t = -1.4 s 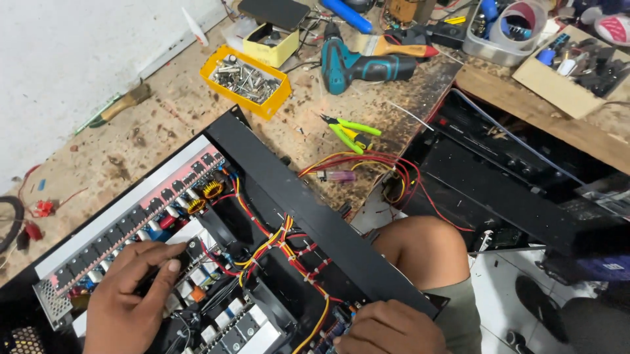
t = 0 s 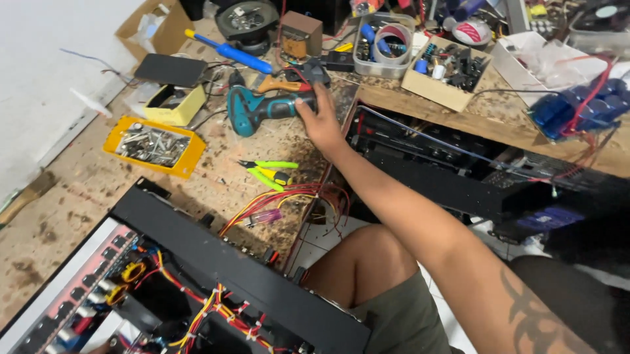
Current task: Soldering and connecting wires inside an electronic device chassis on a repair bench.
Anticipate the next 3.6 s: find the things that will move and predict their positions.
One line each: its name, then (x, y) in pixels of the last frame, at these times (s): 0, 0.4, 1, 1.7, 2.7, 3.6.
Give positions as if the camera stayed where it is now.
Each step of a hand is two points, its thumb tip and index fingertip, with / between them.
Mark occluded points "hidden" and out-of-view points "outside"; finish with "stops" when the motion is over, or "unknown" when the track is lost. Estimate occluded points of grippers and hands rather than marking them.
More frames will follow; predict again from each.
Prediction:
cardboard box of small electronic parts: (446, 73) (446, 73) (445, 73) (446, 113) (72, 151) (45, 199)
right hand: (301, 100)/(316, 82) (477, 100)/(486, 110) (467, 86)/(461, 94) (483, 144)/(476, 145) (118, 143)/(122, 136) (53, 178)/(83, 166)

